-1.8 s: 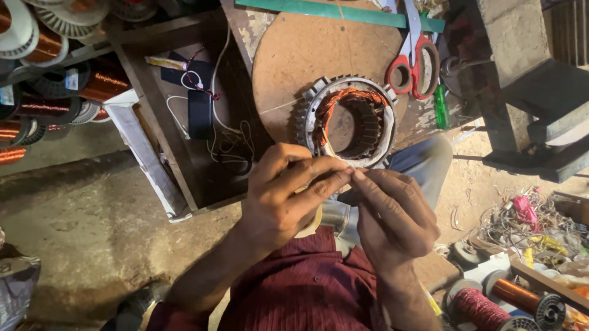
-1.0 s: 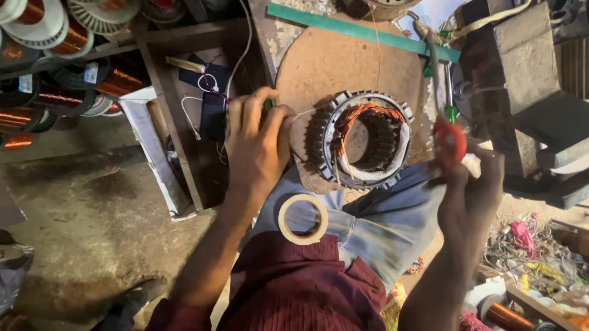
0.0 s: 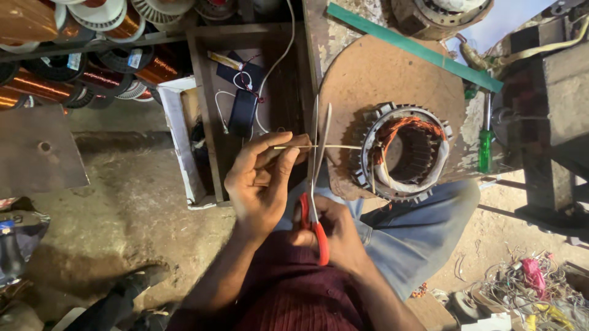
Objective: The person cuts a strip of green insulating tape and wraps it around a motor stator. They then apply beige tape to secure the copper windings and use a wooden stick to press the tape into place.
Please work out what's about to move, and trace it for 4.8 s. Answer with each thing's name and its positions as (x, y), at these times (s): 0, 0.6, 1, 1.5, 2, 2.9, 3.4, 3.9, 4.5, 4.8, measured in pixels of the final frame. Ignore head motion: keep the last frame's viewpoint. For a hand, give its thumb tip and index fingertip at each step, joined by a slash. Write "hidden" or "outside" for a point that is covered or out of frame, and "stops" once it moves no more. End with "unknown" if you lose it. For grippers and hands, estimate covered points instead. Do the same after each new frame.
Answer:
red-handled scissors: (313, 202) (338, 247) (464, 165) (483, 116) stops
thin beige stick-like sleeve: (294, 147) (281, 126) (321, 86) (334, 196) (342, 214) (406, 226) (415, 233) (431, 214) (449, 193) (451, 193)
left hand: (291, 153)/(285, 133) (286, 127)/(289, 120) (331, 88)/(329, 80) (343, 193)/(340, 186) (347, 205)/(350, 196) (395, 228)/(394, 211) (401, 235)/(404, 220) (437, 237)/(461, 220) (425, 207)/(430, 186) (424, 201)/(431, 185)
right hand: (288, 243)/(298, 222) (315, 283)/(334, 268) (464, 196)/(477, 178) (475, 174)/(455, 145) (465, 210)/(472, 209) (422, 253)/(432, 246) (413, 248)/(427, 244) (504, 281)/(524, 286) (463, 213)/(468, 203) (471, 193)/(476, 183)

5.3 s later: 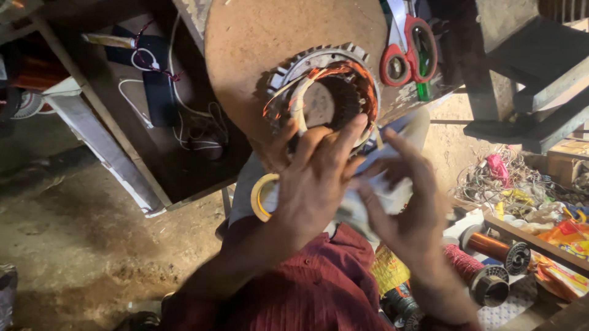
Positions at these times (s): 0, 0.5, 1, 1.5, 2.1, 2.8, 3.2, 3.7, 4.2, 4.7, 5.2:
thin beige stick-like sleeve: outside outside outside outside outside outside (199, 50) (337, 135) (344, 141) (359, 150) (383, 182)
left hand: (360, 154)/(360, 121) (348, 180)/(359, 163) (345, 173)/(357, 161) (348, 179)/(358, 161) (350, 192)/(364, 162) outside (188, 64)/(172, 49) (340, 144)/(341, 130) (346, 148)/(345, 131) (360, 160)/(359, 144) (376, 182)/(386, 166)
right hand: (357, 184)/(383, 146) (371, 181)/(376, 169) (365, 170)/(369, 159) (359, 173)/(356, 163) (396, 132)/(382, 127) (393, 119)/(390, 122) (381, 140)/(387, 133) (373, 156)/(387, 145) (367, 166)/(380, 150) (365, 166)/(385, 142) (381, 207)/(399, 203)

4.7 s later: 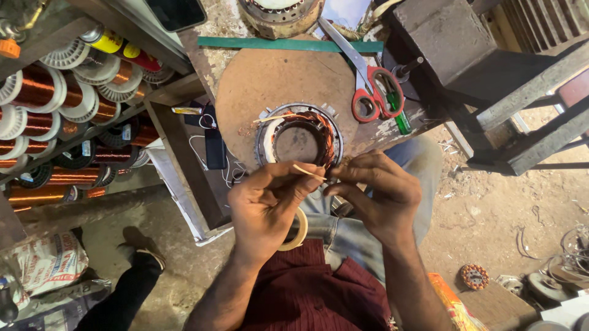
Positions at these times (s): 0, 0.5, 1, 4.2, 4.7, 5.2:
finned motor stator with copper windings: (298, 142) (298, 142) (299, 141) (307, 130) stops
roll of beige masking tape: (286, 229) hidden hidden (277, 213) hidden hidden
thin beige stick-like sleeve: (309, 172) (336, 202) hidden hidden hidden hidden
left hand: (309, 180)/(308, 167) (331, 202)/(332, 186) (332, 181)/(332, 165) (322, 246)/(312, 214) unknown
right hand: (327, 190)/(338, 167) (335, 225)/(340, 218) (347, 238)/(352, 237) (362, 179)/(370, 158) (341, 213)/(342, 211) (371, 166)/(369, 153)

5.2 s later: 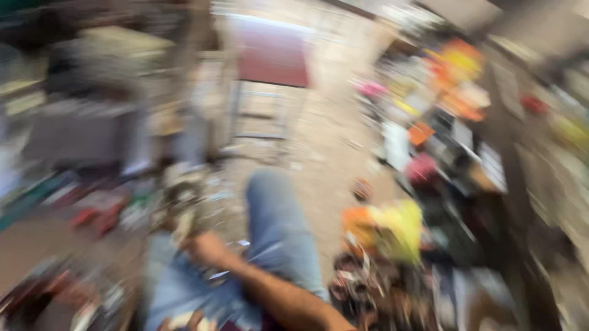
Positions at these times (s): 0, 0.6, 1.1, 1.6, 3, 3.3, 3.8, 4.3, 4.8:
roll of beige masking tape: hidden (196, 317) (190, 304) (187, 300) (190, 302) outside outside outside outside
left hand: (201, 306)/(184, 292) (198, 321)/(168, 314) (200, 323)/(165, 316) (200, 315)/(168, 307) (200, 322)/(168, 316) outside outside outside outside
right hand: (168, 246)/(158, 240) (126, 272)/(139, 268) (123, 270)/(131, 266) (101, 286)/(128, 275) (125, 271)/(140, 262) (138, 263)/(148, 261) (135, 269)/(143, 273) (117, 286)/(130, 288) (161, 285)/(164, 278)

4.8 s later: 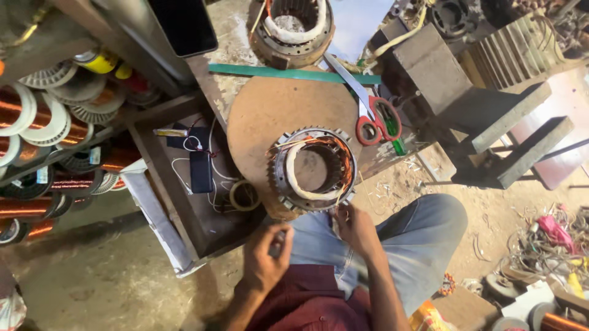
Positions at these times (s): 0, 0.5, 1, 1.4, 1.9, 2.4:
finned motor stator with copper windings: (314, 169) (314, 169) (314, 169) (314, 169) (312, 171) (408, 84)
left hand: (291, 230)/(287, 230) (378, 299)/(373, 282) (341, 258)/(331, 247) (368, 272)/(357, 261) (376, 284)/(366, 274) (375, 287)/(365, 275)
right hand: (331, 208)/(332, 203) (287, 230)/(299, 191) (329, 254)/(336, 254) (334, 237)/(351, 234) (292, 208)/(295, 176) (389, 141)/(413, 88)

